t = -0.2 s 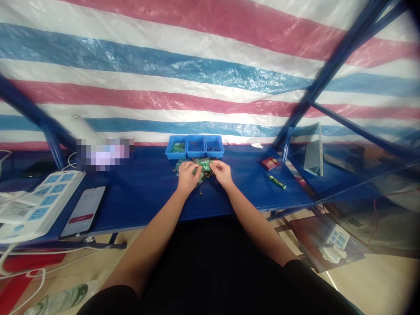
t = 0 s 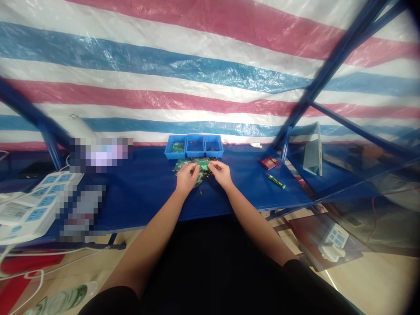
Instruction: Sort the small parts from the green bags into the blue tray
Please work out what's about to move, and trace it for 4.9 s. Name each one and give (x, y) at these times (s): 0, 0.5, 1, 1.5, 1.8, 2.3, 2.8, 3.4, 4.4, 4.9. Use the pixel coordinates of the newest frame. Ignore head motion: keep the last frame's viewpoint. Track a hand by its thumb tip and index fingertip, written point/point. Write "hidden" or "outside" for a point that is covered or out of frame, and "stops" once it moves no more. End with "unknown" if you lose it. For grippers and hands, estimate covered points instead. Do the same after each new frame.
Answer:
left hand: (198, 167)/(199, 166) (200, 169)/(201, 162) (197, 166)/(195, 160) (197, 166)/(197, 166) (197, 166)/(196, 164) (197, 166)/(198, 164) (198, 167)/(194, 157) (202, 169)/(202, 169) (197, 167)/(197, 165) (201, 169)/(198, 162)

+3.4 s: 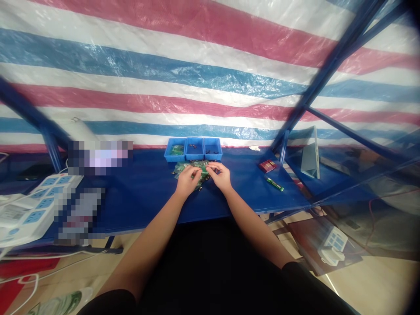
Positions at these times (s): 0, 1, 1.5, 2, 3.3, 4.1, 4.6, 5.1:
small green plastic bag: (203, 169) (202, 167) (202, 168) (201, 166) (178, 149) stops
small black part: hidden hidden hidden hidden (206, 177) (204, 164) (203, 170) (202, 170)
left hand: (201, 172)/(201, 171) (196, 169)/(196, 167) (200, 172)/(197, 164) (195, 170)/(194, 168) (175, 164)/(176, 162) (199, 173)/(199, 168) stops
right hand: (209, 168)/(209, 164) (208, 170)/(207, 166) (206, 170)/(207, 163) (209, 168)/(210, 161) (210, 179)/(207, 180) (207, 165)/(206, 163) (205, 170)/(206, 170) (204, 172)/(204, 168)

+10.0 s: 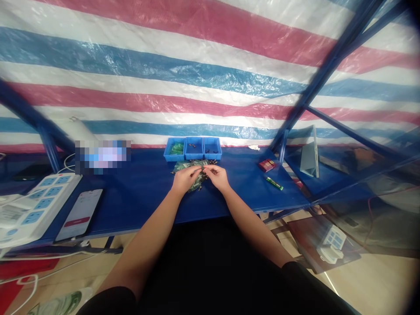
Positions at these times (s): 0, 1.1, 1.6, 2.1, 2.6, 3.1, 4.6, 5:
small black part: (203, 167) (211, 160) (219, 163) (217, 163) (204, 170) stops
right hand: (205, 170)/(204, 167) (211, 158)/(210, 159) (221, 164)/(218, 162) (217, 163)/(216, 163) (205, 170)/(206, 169) stops

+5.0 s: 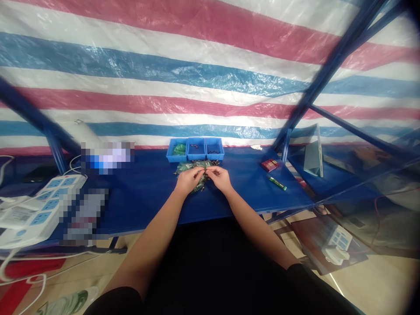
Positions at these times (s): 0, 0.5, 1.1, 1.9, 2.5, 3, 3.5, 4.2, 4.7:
small black part: (205, 170) (206, 170) (205, 170) (207, 170) (206, 169) (206, 169) (206, 170) (214, 163) (213, 170)
right hand: (207, 172)/(206, 169) (207, 171)/(206, 170) (208, 171)/(207, 169) (208, 171)/(207, 172) (209, 170)/(208, 169) (209, 171)/(207, 169) (209, 171)/(207, 170) (215, 163)/(214, 165) (215, 171)/(214, 170)

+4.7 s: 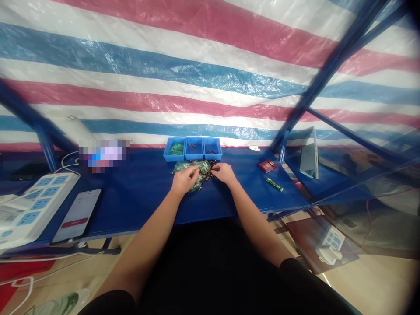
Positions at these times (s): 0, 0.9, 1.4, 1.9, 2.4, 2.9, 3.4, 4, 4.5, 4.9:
small green plastic bag: hidden hidden (203, 170) (201, 160) stops
small black part: (211, 170) (210, 150) hidden hidden hidden hidden hidden hidden hidden hidden
left hand: (198, 171)/(198, 170) (198, 171)/(198, 170) (199, 172)/(199, 174) (200, 165)/(200, 164) (199, 158)/(198, 162) (199, 162)/(199, 164) (197, 160)/(200, 161) (197, 161)/(195, 155) (197, 160)/(197, 161) (197, 161)/(198, 161)
right hand: (213, 171)/(212, 170) (212, 150)/(211, 147) (203, 169)/(205, 164) (204, 158)/(205, 156) (206, 157)/(206, 157) (207, 160)/(207, 161) stops

